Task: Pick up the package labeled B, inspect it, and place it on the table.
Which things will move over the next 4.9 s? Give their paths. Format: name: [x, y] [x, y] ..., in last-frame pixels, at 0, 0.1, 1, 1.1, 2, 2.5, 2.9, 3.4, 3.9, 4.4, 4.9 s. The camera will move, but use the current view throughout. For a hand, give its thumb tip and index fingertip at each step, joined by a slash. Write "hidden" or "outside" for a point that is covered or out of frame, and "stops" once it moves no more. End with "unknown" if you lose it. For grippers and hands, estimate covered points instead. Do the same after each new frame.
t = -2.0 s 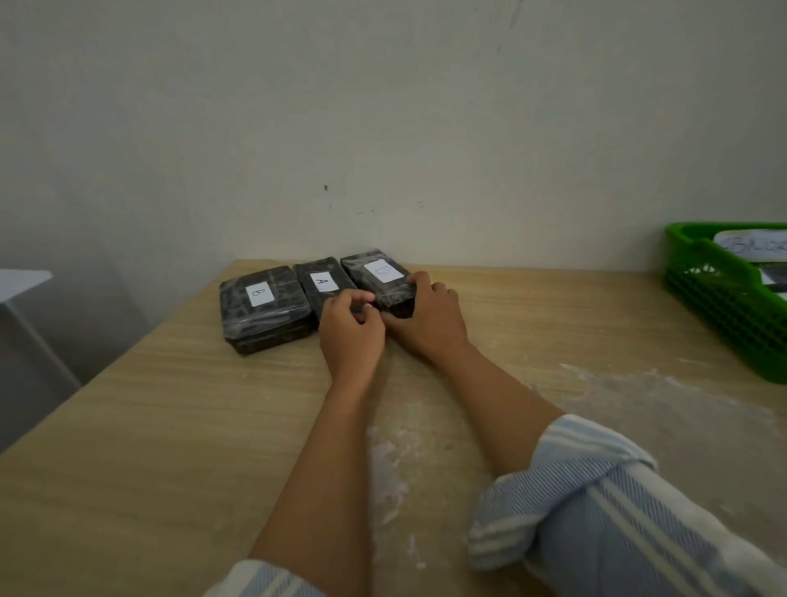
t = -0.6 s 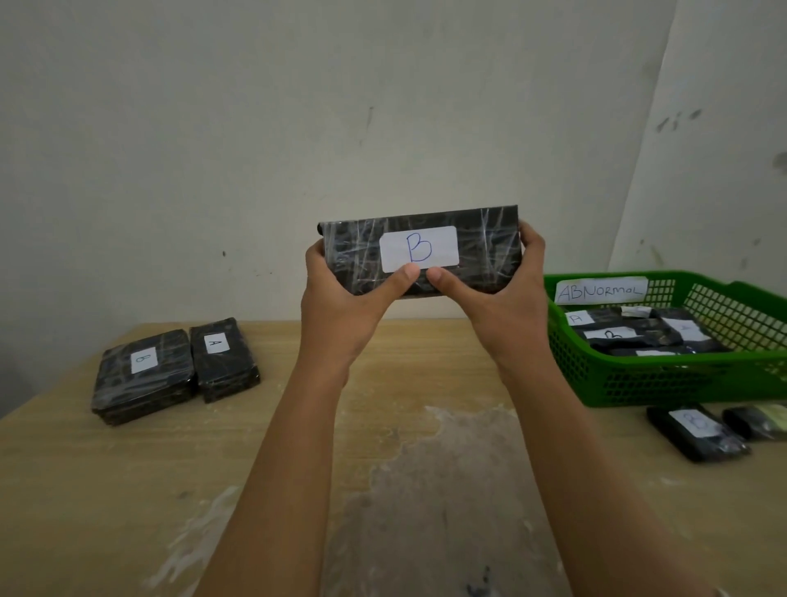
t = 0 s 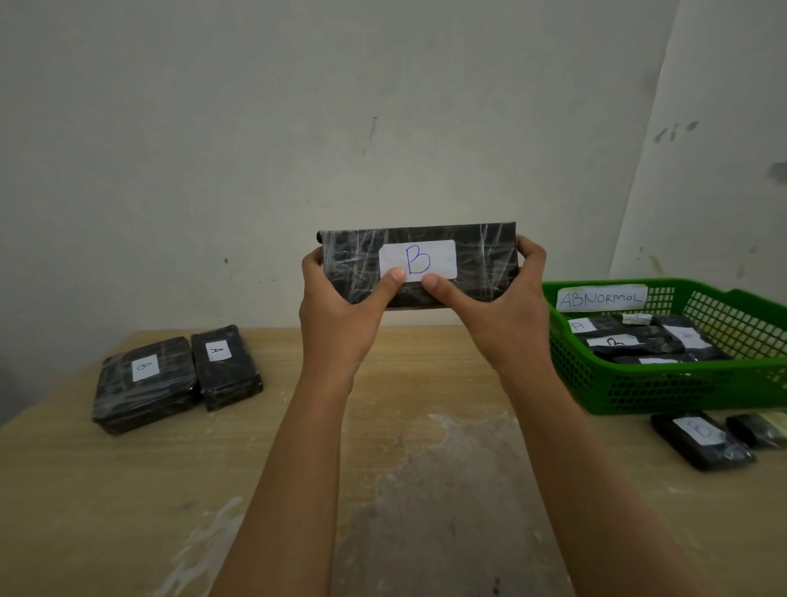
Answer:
long black wrapped package labeled B: [418, 263] [420, 267] [419, 281] [425, 281] [420, 265] [415, 267] [415, 254] [426, 262] [414, 255] [413, 251] [425, 245]
left hand: [400, 269]/[341, 244] [399, 267]/[342, 245] [376, 254]/[354, 260] [377, 275]/[361, 263] [411, 286]/[353, 243] [390, 270]/[339, 241] [391, 258]/[347, 247] [405, 259]/[359, 235] [375, 240]/[350, 238] [358, 252]/[341, 241] [385, 288]/[342, 216]
right hand: [424, 281]/[503, 235] [431, 272]/[504, 240] [501, 240]/[511, 257] [506, 241]/[514, 256] [444, 281]/[509, 238] [447, 255]/[510, 242] [459, 249]/[513, 236] [440, 254]/[512, 228] [468, 246]/[495, 224] [491, 249]/[497, 230] [465, 260]/[503, 219]

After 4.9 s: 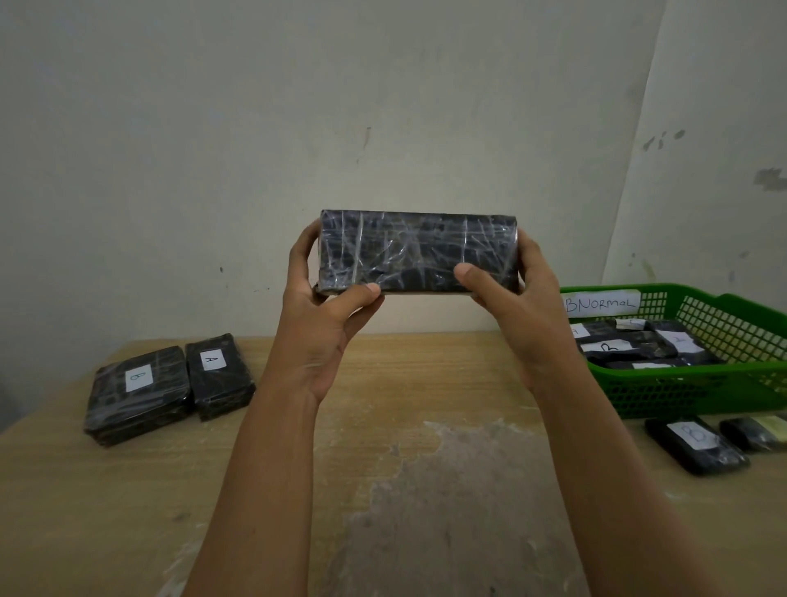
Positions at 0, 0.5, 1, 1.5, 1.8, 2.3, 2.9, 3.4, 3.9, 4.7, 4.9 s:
long black wrapped package labeled B: [417, 252] [416, 265] [413, 283] [408, 285] [414, 277] [397, 274] [414, 267] [425, 267] [411, 260] [399, 268] [389, 264]
left hand: [377, 296]/[334, 225] [409, 283]/[328, 237] [392, 269]/[322, 247] [350, 251]/[315, 248] [336, 263]/[325, 252] [374, 291]/[309, 245] [374, 272]/[353, 253] [403, 265]/[358, 257] [347, 249]/[340, 243] [398, 262]/[349, 246] [428, 259]/[379, 240]
right hand: [457, 268]/[494, 227] [421, 287]/[501, 235] [444, 262]/[501, 252] [490, 244]/[493, 258] [471, 260]/[496, 256] [458, 284]/[483, 250] [445, 266]/[487, 232] [446, 251]/[509, 233] [486, 241]/[494, 230] [478, 241]/[471, 219] [438, 240]/[403, 240]

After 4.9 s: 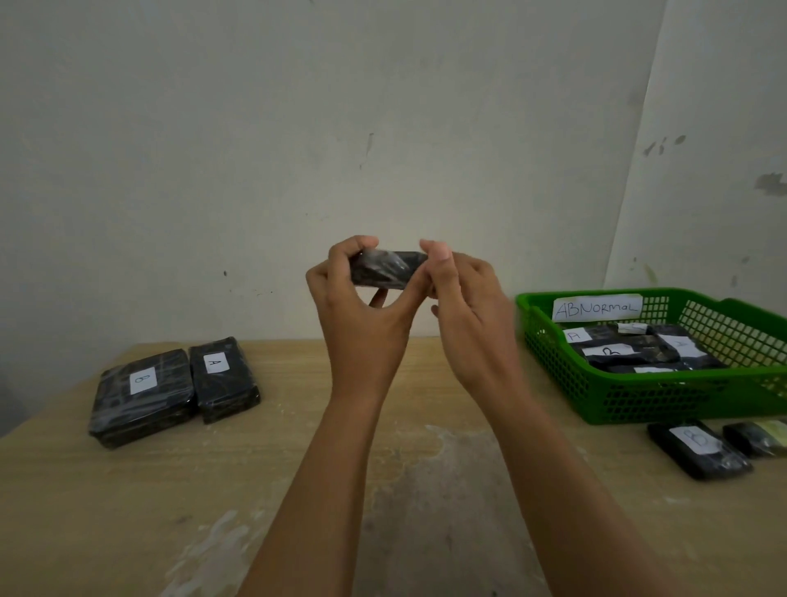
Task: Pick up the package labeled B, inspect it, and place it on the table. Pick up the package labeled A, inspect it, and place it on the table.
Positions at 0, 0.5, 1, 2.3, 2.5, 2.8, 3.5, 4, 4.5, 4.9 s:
long black wrapped package labeled B: [391, 268] [432, 262] [430, 268] [422, 287] [434, 274] [438, 277] [433, 278] [408, 275] [504, 342] [672, 465]
left hand: [430, 263]/[382, 244] [376, 230]/[405, 235] [411, 257]/[402, 249] [406, 282]/[394, 247] [419, 299]/[411, 254] [438, 285]/[421, 263] [405, 254]/[414, 253] [354, 282]/[341, 257] [458, 300]/[454, 289] [550, 410]/[543, 407]
right hand: [439, 245]/[405, 244] [464, 253]/[447, 250] [431, 270]/[450, 243] [432, 299]/[439, 266] [442, 272]/[433, 260] [448, 263]/[440, 267] [453, 260]/[434, 266] [506, 249]/[457, 276] [498, 387]/[496, 297] [727, 525]/[669, 424]

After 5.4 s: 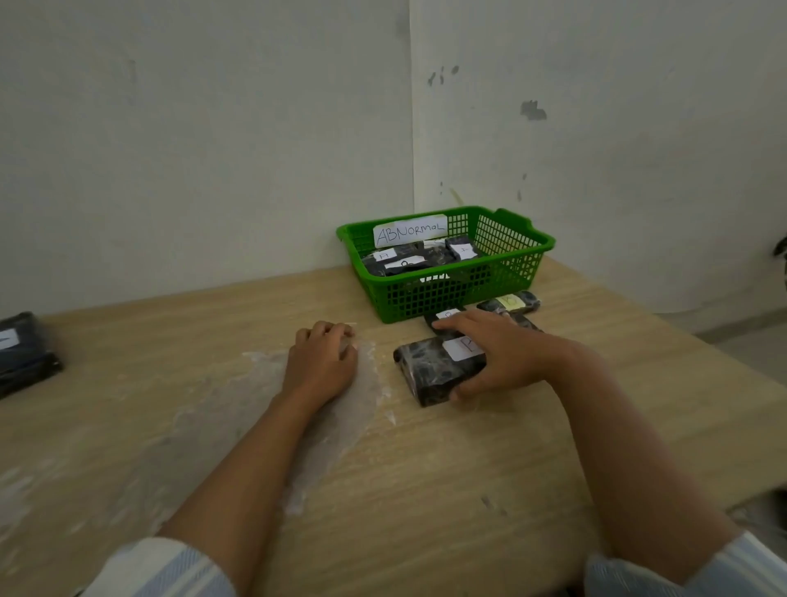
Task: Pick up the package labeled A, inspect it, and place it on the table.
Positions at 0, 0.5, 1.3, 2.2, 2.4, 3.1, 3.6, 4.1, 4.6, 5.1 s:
long black wrapped package labeled A: [18, 353] [18, 353] outside [123, 199] [178, 195] [189, 202] [186, 219] [178, 225] [178, 217] [171, 213]
left hand: [352, 344]/[351, 335] [171, 353]/[177, 347] outside [53, 223]/[28, 225] [124, 216]/[92, 213] [153, 215]/[80, 194] [122, 209]/[79, 208] [93, 202]/[79, 215] [134, 233]/[81, 215] [126, 234]/[70, 213]
right hand: [452, 391]/[435, 323] [192, 364]/[198, 340] outside/[24, 357] [183, 236]/[189, 168] [188, 209]/[239, 160] [170, 223]/[255, 165] [171, 221]/[249, 181] [197, 191]/[247, 187] [178, 217]/[242, 179] [215, 207]/[242, 179]

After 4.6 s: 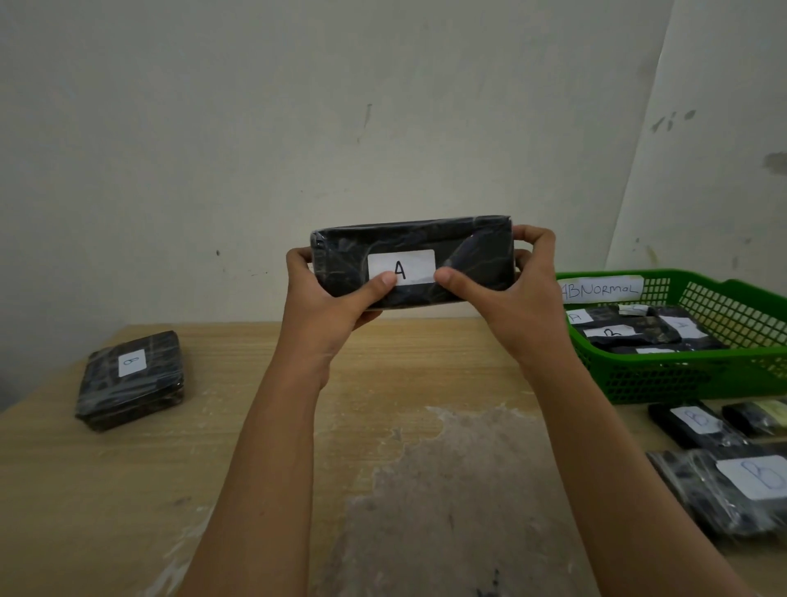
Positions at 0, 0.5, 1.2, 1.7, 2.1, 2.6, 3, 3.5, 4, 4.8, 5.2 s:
long black wrapped package labeled A: [412, 261] [405, 256] [424, 258] [427, 257] [426, 257] [415, 253] [407, 248] [416, 246] [420, 255] [440, 272] [419, 267]
left hand: [390, 278]/[338, 252] [385, 278]/[330, 249] [368, 236]/[359, 245] [399, 244]/[364, 236] [382, 240]/[363, 233] [364, 232]/[353, 227] [325, 230]/[332, 235] [360, 264]/[325, 216] [410, 269]/[335, 215] [397, 241]/[371, 245] [356, 239]/[354, 242]
right hand: [442, 267]/[503, 231] [471, 258]/[499, 230] [434, 276]/[505, 223] [441, 255]/[502, 229] [444, 250]/[503, 228] [464, 239]/[495, 222] [466, 243]/[489, 215] [462, 263]/[499, 215] [422, 277]/[506, 220] [467, 237]/[536, 233] [508, 228]/[510, 237]

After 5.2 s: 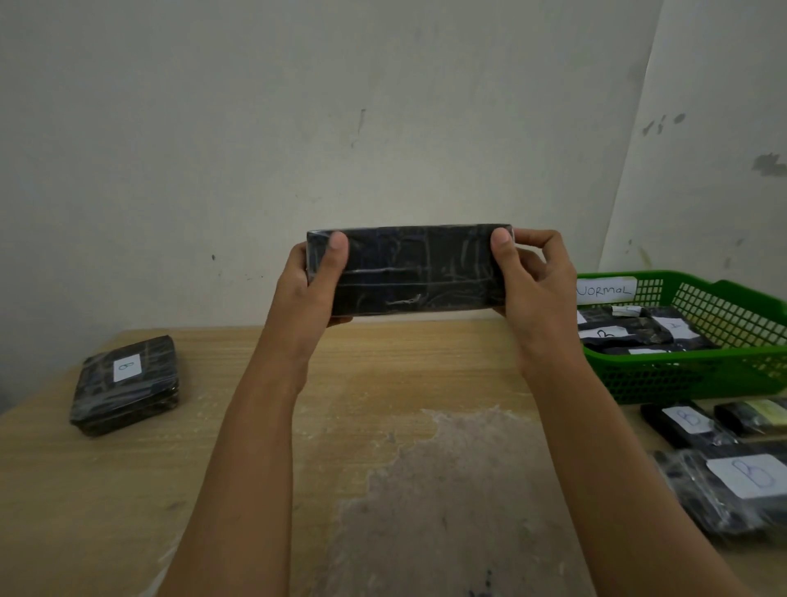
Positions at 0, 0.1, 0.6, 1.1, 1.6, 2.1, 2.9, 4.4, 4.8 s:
long black wrapped package labeled A: [411, 270] [406, 266] [409, 265] [416, 258] [414, 267] [397, 254] [378, 270] [403, 262] [424, 273]
left hand: [348, 243]/[347, 246] [361, 267]/[342, 251] [388, 279]/[337, 236] [365, 257]/[350, 243] [397, 262]/[345, 240] [340, 235]/[334, 238] [410, 262]/[364, 242] [383, 256]/[388, 252] [413, 277]/[407, 256]
right hand: [498, 231]/[501, 239] [488, 239]/[495, 236] [446, 270]/[489, 226] [450, 253]/[490, 224] [434, 250]/[482, 229] [450, 249]/[471, 215] [459, 236]/[430, 227] [452, 288]/[429, 255] [453, 268]/[448, 243]

